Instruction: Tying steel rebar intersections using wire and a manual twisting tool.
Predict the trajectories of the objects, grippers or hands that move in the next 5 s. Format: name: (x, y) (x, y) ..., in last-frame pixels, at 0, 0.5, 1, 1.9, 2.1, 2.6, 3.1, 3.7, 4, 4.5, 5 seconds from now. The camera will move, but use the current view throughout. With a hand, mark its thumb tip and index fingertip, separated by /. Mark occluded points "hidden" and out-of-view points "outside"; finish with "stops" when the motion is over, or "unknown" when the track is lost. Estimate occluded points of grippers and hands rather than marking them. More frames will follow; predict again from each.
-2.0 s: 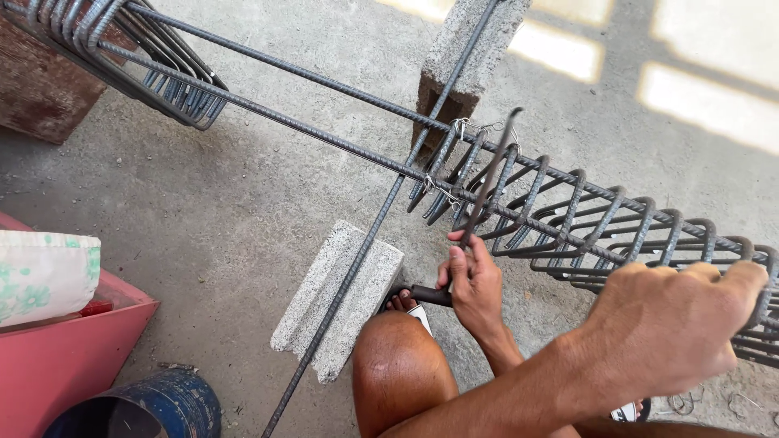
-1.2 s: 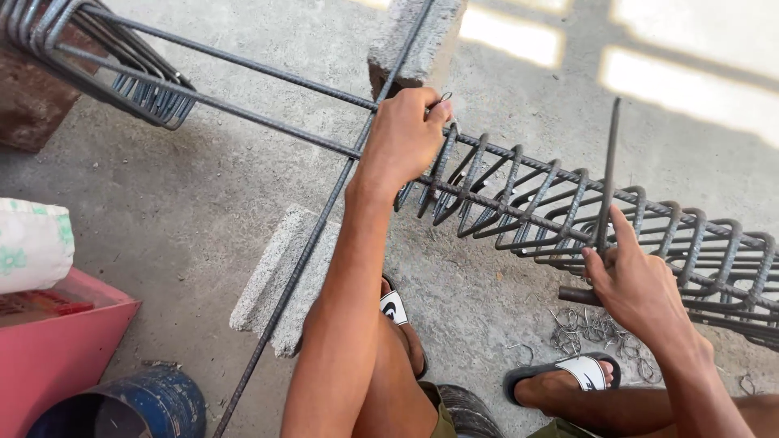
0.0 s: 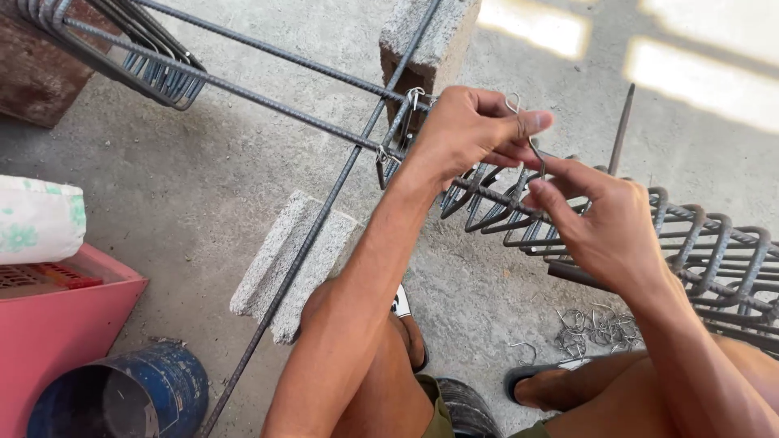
T-handled steel wire-twisting hook: (613, 165) (613, 165) (613, 165) (613, 165) (613, 165) (613, 165) (613, 165) (613, 165) (613, 165) (613, 165) (601, 188)
short bent tie wire: (527, 136) (461, 245) (447, 213) (446, 193) (443, 185) (447, 192) hidden hidden hidden (459, 176) hidden
left hand: (542, 125)/(526, 136) (450, 121)/(444, 132) (443, 140)/(441, 151) (432, 152)/(443, 157) (435, 151)/(441, 156) (438, 146)/(443, 143) (435, 170)/(443, 163) (448, 166)/(445, 160) (448, 172)/(448, 166) (461, 186)/(441, 164) (473, 169)/(448, 154)
right hand: (531, 189)/(533, 161) (465, 254)/(449, 247) (453, 216)/(436, 211) (451, 200)/(434, 215) (451, 197)/(436, 219) (453, 199)/(443, 225) (458, 190)/(454, 210) (461, 180)/(454, 201) (457, 170)/(452, 190) (471, 172)/(461, 202) (589, 228)/(612, 217)

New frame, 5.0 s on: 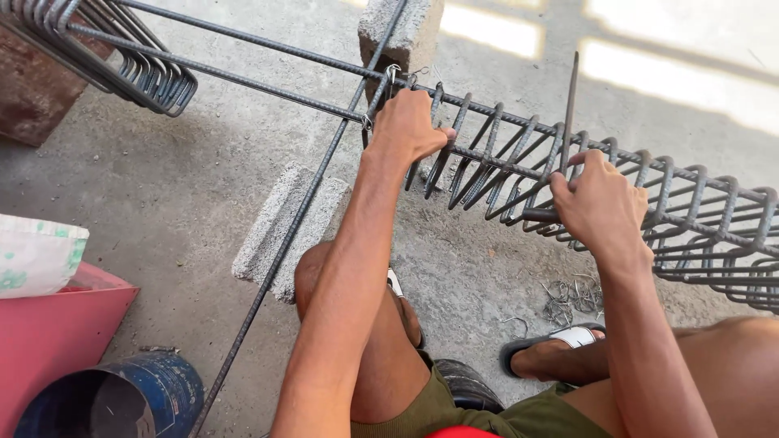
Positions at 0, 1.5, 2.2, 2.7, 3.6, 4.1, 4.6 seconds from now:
T-handled steel wire-twisting hook: (566, 144) (495, 210) (483, 212) (477, 220) (473, 240) stops
left hand: (450, 134)/(427, 123) (436, 136)/(425, 129) (435, 138)/(428, 127) (440, 141)/(423, 126) (441, 143)/(427, 145) (438, 136)/(425, 144) (431, 127)/(419, 140)
right hand: (556, 172)/(576, 164) (533, 270)/(525, 229) (518, 269)/(507, 226) (516, 284)/(505, 234) (491, 351)/(493, 257) (497, 345)/(487, 264) (516, 344)/(489, 271)

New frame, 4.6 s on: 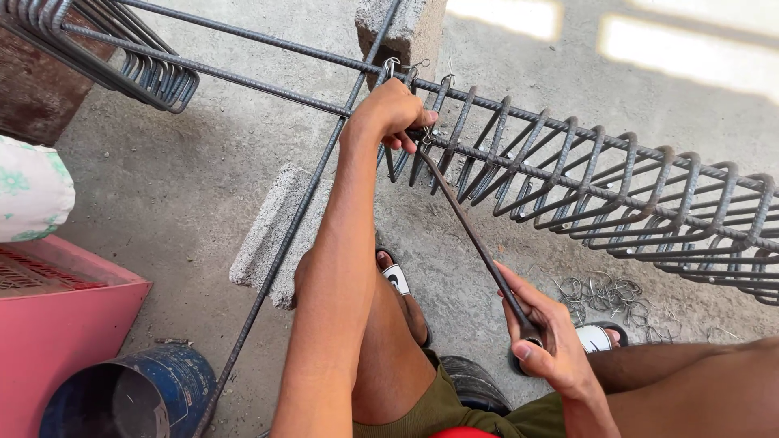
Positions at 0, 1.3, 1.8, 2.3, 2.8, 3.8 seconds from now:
T-handled steel wire-twisting hook: (473, 237) (488, 226) (483, 226) (516, 215) (513, 213) (492, 235)
short bent tie wire: (425, 137) (433, 138) (433, 132) (439, 134) (445, 136) (437, 143)
left hand: (433, 120)/(421, 134) (436, 130)/(424, 137) (438, 114)/(427, 119) (466, 145)/(420, 118) (439, 159)/(415, 133) (446, 135)/(428, 128)
right hand: (520, 348)/(494, 270) (582, 286)/(499, 256) (586, 290)/(498, 252) (616, 291)/(526, 248) (612, 287)/(524, 247) (579, 323)/(518, 261)

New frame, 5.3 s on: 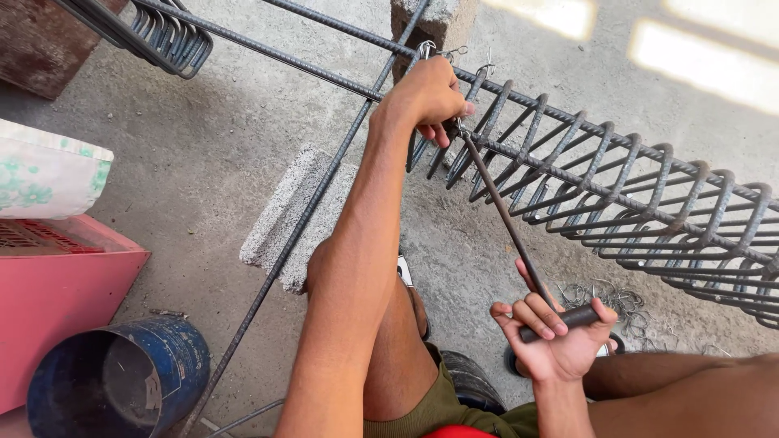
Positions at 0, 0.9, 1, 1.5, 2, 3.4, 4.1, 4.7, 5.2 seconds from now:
T-handled steel wire-twisting hook: (506, 220) (488, 219) (492, 215) (552, 185) (519, 135) (514, 122) (475, 129) (473, 130) (446, 119)
left hand: (468, 112)/(454, 119) (463, 106)/(451, 115) (461, 110)/(448, 115) (487, 142)/(444, 116) (471, 142)/(449, 113) (481, 140)/(452, 123) (445, 106)/(454, 107) (444, 106)/(454, 107) (441, 57)/(434, 60)
right hand: (603, 296)/(520, 262) (553, 301)/(501, 264) (567, 294)/(506, 259) (627, 276)/(550, 207) (553, 193)/(518, 154) (516, 176)/(510, 138) (434, 194)/(473, 154) (414, 201)/(451, 158) (404, 219)/(437, 159)

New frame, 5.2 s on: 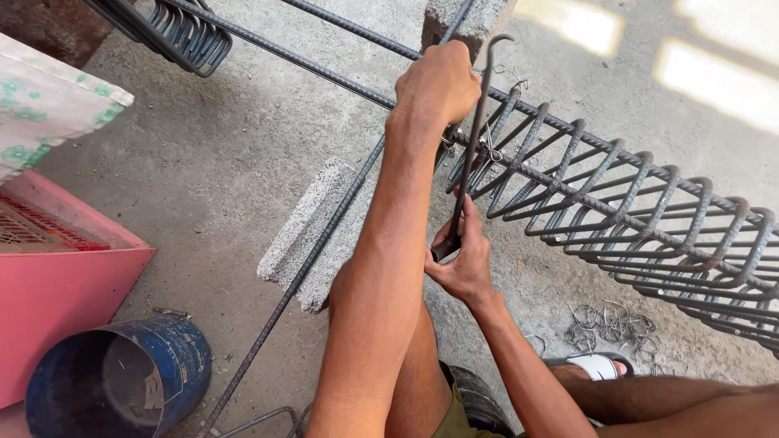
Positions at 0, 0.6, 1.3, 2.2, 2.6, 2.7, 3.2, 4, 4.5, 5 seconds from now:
T-handled steel wire-twisting hook: (472, 146) (479, 147) (505, 164) (501, 149) (520, 153) (498, 144) (477, 176) (494, 166) (511, 161) (497, 152)
left hand: (471, 80)/(462, 82) (460, 69)/(452, 71) (461, 106)/(462, 106) (486, 125)/(491, 134) (476, 126)/(487, 128) (475, 127)/(487, 128) (477, 130)/(481, 130) (473, 132)/(471, 130) (476, 134)/(478, 138) (477, 134)/(479, 142)
right hand: (422, 246)/(459, 187) (430, 251)/(465, 192) (431, 250)/(478, 198) (453, 216)/(484, 175) (449, 221)/(482, 178) (447, 222)/(473, 179) (428, 231)/(462, 187) (430, 247)/(466, 200) (440, 243)/(482, 195) (455, 235)/(468, 188)

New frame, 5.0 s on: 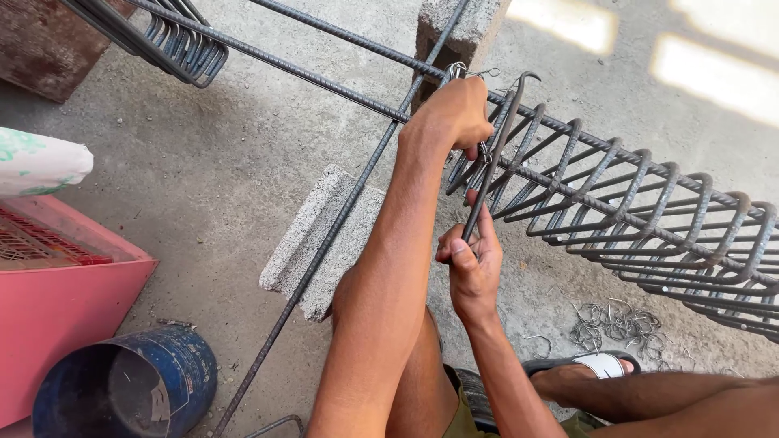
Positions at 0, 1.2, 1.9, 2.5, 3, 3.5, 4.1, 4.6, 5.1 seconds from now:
T-handled steel wire-twisting hook: (497, 156) hidden hidden hidden hidden (767, 219) outside outside outside
short bent tie wire: hidden hidden hidden hidden hidden hidden (689, 215) (674, 168) (693, 192)
left hand: (476, 137)/(478, 145) (482, 102)/(465, 117) (557, 328)/(557, 328) (550, 356)/(546, 357) (533, 348)/(539, 341) (548, 329)/(542, 330) (717, 237)/(696, 250) (671, 213)/(649, 211) (684, 150)/(631, 165)
right hand: (457, 241)/(468, 193) outside (559, 399)/(588, 394) (694, 344)/(729, 350) unknown

